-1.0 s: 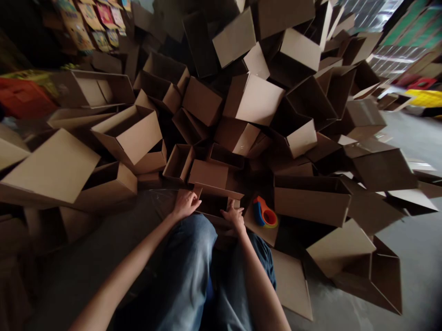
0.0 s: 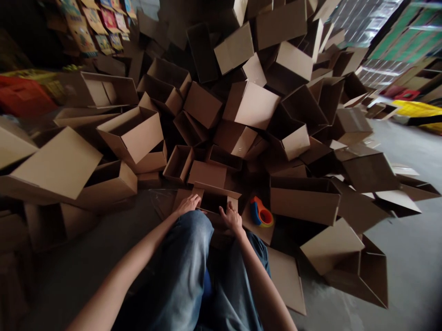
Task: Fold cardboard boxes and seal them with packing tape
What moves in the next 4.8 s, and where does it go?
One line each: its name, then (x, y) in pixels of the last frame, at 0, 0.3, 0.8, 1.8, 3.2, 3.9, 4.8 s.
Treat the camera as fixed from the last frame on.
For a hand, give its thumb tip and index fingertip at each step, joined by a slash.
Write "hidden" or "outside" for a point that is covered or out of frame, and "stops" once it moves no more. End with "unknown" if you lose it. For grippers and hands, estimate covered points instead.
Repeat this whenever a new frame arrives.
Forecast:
left hand: (205, 211)/(200, 204) (205, 212)/(199, 209) (206, 212)/(199, 210) (207, 211)/(200, 212) (205, 195)/(203, 200) (217, 203)/(214, 205) (214, 203)/(211, 204)
right hand: (221, 206)/(228, 202) (220, 207)/(226, 203) (219, 208)/(226, 204) (221, 204)/(223, 211) (223, 199)/(224, 208) (221, 199)/(223, 207) (216, 201)/(218, 209)

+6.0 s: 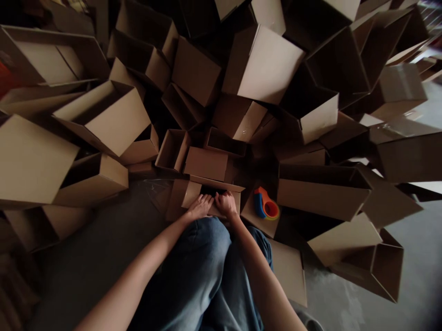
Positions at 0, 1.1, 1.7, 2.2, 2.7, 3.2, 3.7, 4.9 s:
right hand: (216, 193)/(218, 201) (217, 193)/(217, 197) (216, 195)/(216, 199) (216, 195)/(216, 198) (217, 194)/(216, 197) (218, 194)/(216, 193) (217, 195)/(221, 181) (223, 191)/(228, 179)

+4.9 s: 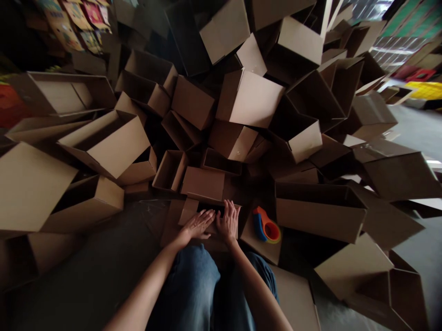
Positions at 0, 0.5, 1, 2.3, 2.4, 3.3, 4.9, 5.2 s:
small brown cardboard box: (209, 219) (209, 219) (209, 219) (210, 217) (210, 217) (204, 239) stops
left hand: (210, 234)/(215, 215) (211, 235)/(217, 215) (212, 235)/(218, 218) (218, 233)/(218, 208) (217, 231)/(218, 209) (177, 188)/(170, 181) unknown
right hand: (220, 212)/(225, 200) (221, 213)/(223, 206) (222, 212)/(221, 217) (219, 209)/(221, 200) (219, 210)/(221, 200) (214, 230)/(218, 217) (227, 238)/(236, 241) (226, 239)/(237, 227)

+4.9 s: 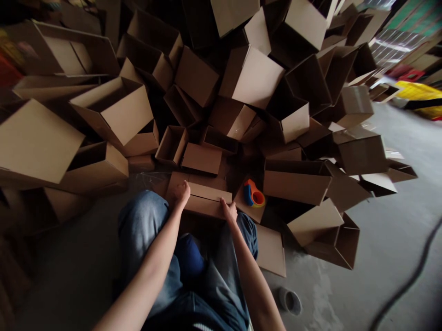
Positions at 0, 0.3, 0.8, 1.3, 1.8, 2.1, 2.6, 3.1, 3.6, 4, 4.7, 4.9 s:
right hand: (223, 198)/(229, 202) (221, 199)/(231, 191) (209, 192)/(212, 184) (209, 192)/(211, 187) (209, 192)/(211, 187) (209, 191)/(211, 188) (209, 192)/(211, 188) (209, 191)/(211, 186) (208, 191)/(212, 184) (210, 192)/(211, 184) (247, 193)/(250, 195) (248, 191)/(251, 192)

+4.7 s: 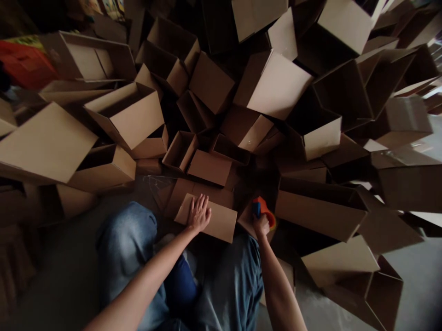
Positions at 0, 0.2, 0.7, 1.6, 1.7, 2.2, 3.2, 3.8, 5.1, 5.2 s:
small brown cardboard box: (207, 218) (206, 217) (203, 219) (201, 218) (201, 218) (200, 222) (198, 228) stops
blue and orange tape dispenser: (262, 212) (260, 208) (241, 215) (215, 213) (215, 214) (212, 212) (210, 211) (205, 211) (202, 213) (202, 213)
left hand: (210, 208)/(208, 196) (210, 208)/(208, 196) (209, 208)/(208, 197) (209, 210)/(209, 197) (209, 210)/(209, 197) (196, 199)/(200, 199) (194, 206)/(197, 210) (191, 209)/(191, 209) (190, 211)/(190, 213) (191, 211)/(189, 212)
right hand: (255, 213)/(259, 214) (257, 210)/(259, 211) (255, 208)/(246, 217) (224, 201)/(229, 215) (223, 201)/(228, 214) (223, 202)/(225, 214) (221, 201)/(219, 214) (217, 201)/(215, 211) (210, 203)/(212, 212) (210, 203)/(211, 212)

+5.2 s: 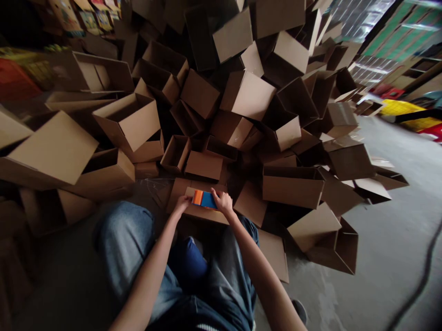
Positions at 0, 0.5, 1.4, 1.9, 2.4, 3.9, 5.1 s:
blue and orange tape dispenser: (205, 200) (204, 198) (203, 201) (237, 216) (257, 213) (268, 210) (239, 201)
right hand: (212, 189)/(213, 198) (207, 197)/(210, 193) (208, 214)/(210, 197) (243, 231)/(241, 211) (261, 227)/(260, 208) (269, 222)/(271, 205) (240, 213)/(241, 196)

